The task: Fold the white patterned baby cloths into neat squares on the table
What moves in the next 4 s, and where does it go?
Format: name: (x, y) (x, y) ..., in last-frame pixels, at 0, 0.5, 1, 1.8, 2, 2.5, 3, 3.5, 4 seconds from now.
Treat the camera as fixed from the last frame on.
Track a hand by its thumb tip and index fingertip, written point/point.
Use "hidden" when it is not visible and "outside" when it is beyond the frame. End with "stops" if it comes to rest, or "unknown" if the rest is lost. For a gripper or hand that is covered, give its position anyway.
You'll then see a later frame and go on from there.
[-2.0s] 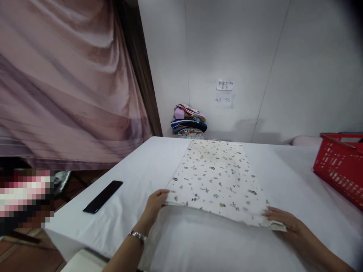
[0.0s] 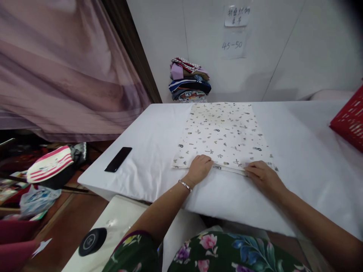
left hand: (211, 163)/(212, 165) (212, 166)/(212, 168) (213, 166)/(213, 167) (210, 153)/(214, 152) (210, 159)/(213, 160) (212, 163)/(214, 164) (213, 167)/(214, 168) (212, 166)/(215, 169) (214, 174)/(217, 175)
right hand: (250, 171)/(243, 169) (248, 173)/(242, 172) (253, 174)/(245, 169) (260, 159)/(252, 155) (256, 167)/(250, 163) (259, 170)/(252, 170) (258, 177)/(251, 173) (272, 174)/(260, 168) (275, 184)/(263, 179)

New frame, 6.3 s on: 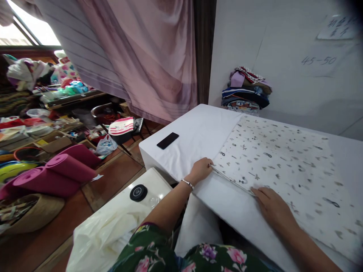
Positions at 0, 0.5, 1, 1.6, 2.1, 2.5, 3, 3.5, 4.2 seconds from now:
left hand: (210, 167)/(213, 166) (207, 170)/(210, 170) (206, 169)/(211, 165) (212, 169)/(214, 157) (223, 180)/(226, 176) (237, 189)/(235, 187) (239, 185)/(235, 187) (236, 188)/(235, 189) (236, 189)/(234, 189)
right hand: (260, 198)/(251, 192) (258, 197)/(249, 192) (248, 190)/(236, 182) (245, 189)/(238, 185) (246, 185)/(240, 187) (247, 185)/(241, 188) (247, 185)/(241, 185) (247, 189)/(242, 189) (245, 194)/(240, 192)

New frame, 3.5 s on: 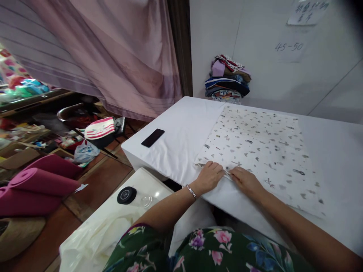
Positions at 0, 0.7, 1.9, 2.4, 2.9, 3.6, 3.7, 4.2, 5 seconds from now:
left hand: (222, 175)/(221, 175) (222, 175)/(221, 176) (223, 176)/(222, 177) (224, 174)/(225, 175) (226, 175)/(226, 173) (212, 173)/(212, 173) (212, 172)/(212, 173) (214, 172)/(213, 174) (209, 169)/(214, 170)
right hand: (232, 173)/(228, 175) (230, 178)/(226, 178) (232, 172)/(230, 175) (234, 174)/(230, 173) (236, 175)/(228, 171) (234, 178)/(227, 176) (233, 178)/(226, 175) (227, 176)/(222, 172) (262, 187)/(248, 174)

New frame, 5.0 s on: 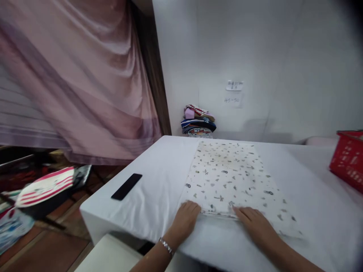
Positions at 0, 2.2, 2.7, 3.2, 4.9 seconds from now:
white patterned baby cloth: (231, 180) (237, 198) (238, 197) (239, 194) (231, 174)
left hand: (195, 213)/(200, 212) (177, 230)/(189, 233) (183, 201)/(192, 204) (185, 187)/(191, 184) (200, 148)/(201, 147)

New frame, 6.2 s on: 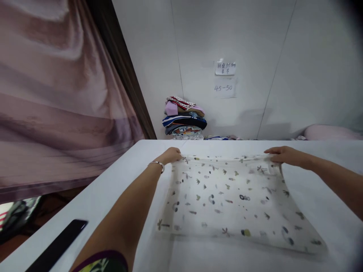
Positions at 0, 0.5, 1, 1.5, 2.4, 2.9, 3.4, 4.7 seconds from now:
white patterned baby cloth: (231, 197) (236, 144) (242, 210) (250, 234) (252, 238) (253, 238) (253, 236) (245, 230)
left hand: (178, 159)/(180, 158) (157, 124)/(161, 120) (171, 248)/(183, 243) outside outside outside/(231, 266) outside outside
right hand: (273, 158)/(265, 153) (322, 112)/(311, 100) (341, 256)/(319, 242) outside outside outside/(271, 270) outside outside

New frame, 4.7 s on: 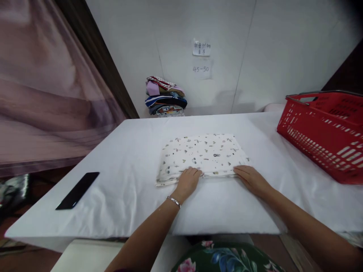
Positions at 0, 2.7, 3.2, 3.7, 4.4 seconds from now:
white patterned baby cloth: (202, 156) (206, 164) (209, 165) (208, 166) (206, 167)
left hand: (198, 176)/(201, 174) (166, 184)/(163, 178) (166, 191)/(171, 186) (162, 195)/(169, 191) (161, 198)/(159, 198)

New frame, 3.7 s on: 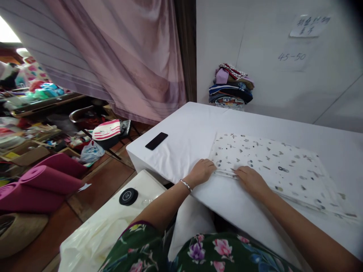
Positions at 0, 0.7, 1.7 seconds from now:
left hand: (211, 170)/(218, 171) (209, 173)/(207, 172) (210, 170)/(211, 165)
right hand: (237, 176)/(232, 174) (215, 167)/(212, 169) (216, 166)/(213, 166)

